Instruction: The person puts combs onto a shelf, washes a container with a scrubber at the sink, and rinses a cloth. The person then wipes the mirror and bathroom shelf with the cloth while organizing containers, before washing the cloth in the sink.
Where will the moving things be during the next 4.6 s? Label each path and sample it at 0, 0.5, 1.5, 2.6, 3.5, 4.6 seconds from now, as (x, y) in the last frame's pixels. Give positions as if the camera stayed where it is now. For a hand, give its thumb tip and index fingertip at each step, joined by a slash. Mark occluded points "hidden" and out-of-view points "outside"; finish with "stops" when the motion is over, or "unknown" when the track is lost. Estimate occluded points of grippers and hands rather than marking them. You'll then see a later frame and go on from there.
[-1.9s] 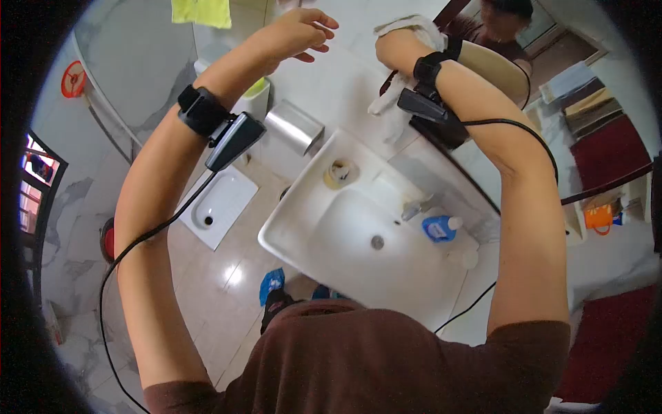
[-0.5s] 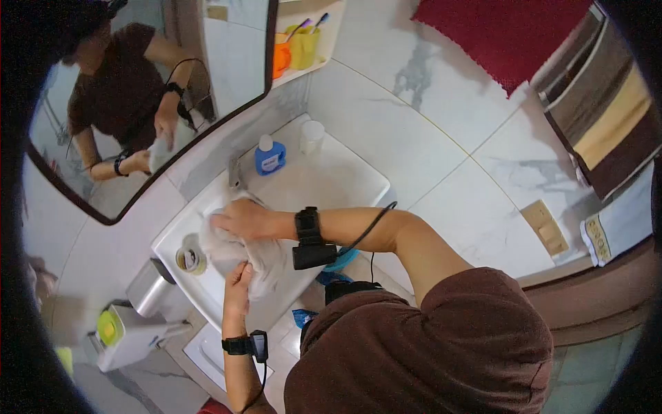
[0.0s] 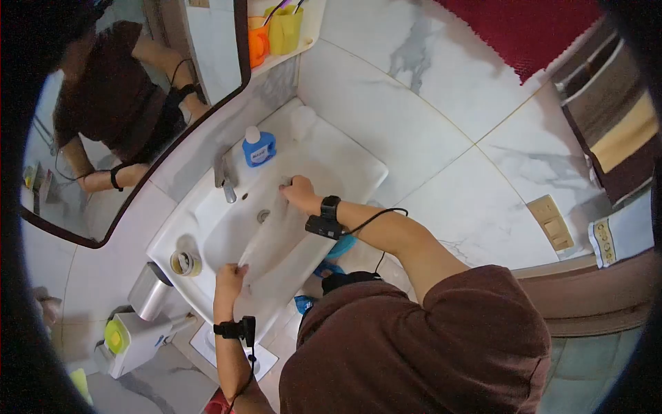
white cleaning cloth: (273, 238) (257, 223) (258, 216) (246, 211) (256, 205) (261, 208)
left hand: (248, 269)/(241, 275) (229, 226)/(230, 224) (232, 211)/(237, 206) (240, 209)/(248, 213) (246, 202)/(251, 208) (245, 201)/(250, 207)
right hand: (281, 190)/(288, 191) (225, 184)/(222, 188) (251, 189)/(246, 201) (235, 207)/(236, 218) (246, 211)/(246, 219) (247, 200)/(244, 213)

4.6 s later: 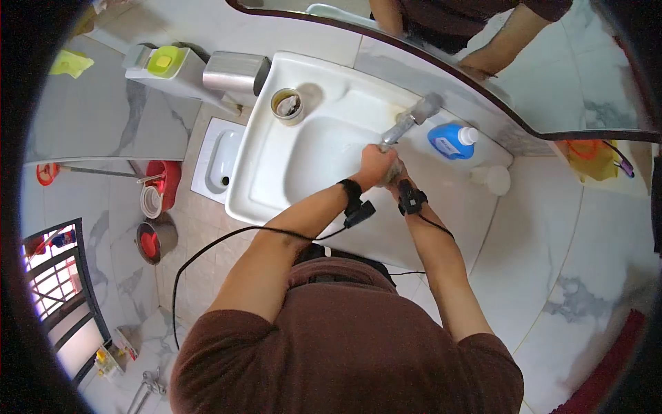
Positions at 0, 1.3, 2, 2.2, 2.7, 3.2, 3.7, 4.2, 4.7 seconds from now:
white cleaning cloth: (390, 169) (383, 157) (383, 151) (389, 154) (377, 154) (375, 154) (395, 158) (369, 165) (365, 178)
metal faucet handle: (426, 107) (426, 107) (426, 107) (426, 107) (426, 107) (426, 107) (426, 107) (416, 116) (420, 114)
left hand: (391, 151)/(386, 157) (385, 145)/(376, 157) (384, 143)/(383, 140) (393, 156)/(391, 149) (371, 134)/(369, 137) (350, 158)/(347, 138) (381, 174)/(378, 149) (374, 177)/(376, 165) (365, 196)/(368, 175)
right hand: (393, 147)/(376, 148) (383, 143)/(370, 146) (389, 143)/(378, 142) (392, 142)/(380, 146) (382, 136)/(375, 138) (415, 146)/(411, 160) (422, 152)/(421, 162) (417, 140)/(414, 105) (382, 171)/(378, 169)

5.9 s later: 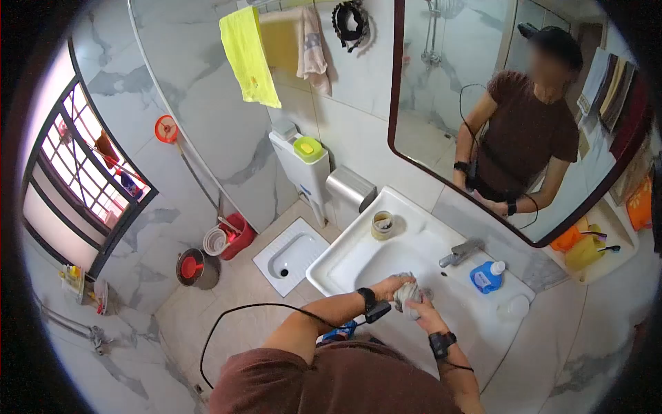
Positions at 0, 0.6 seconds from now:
left hand: (414, 278)/(416, 281) (414, 301)/(425, 272)

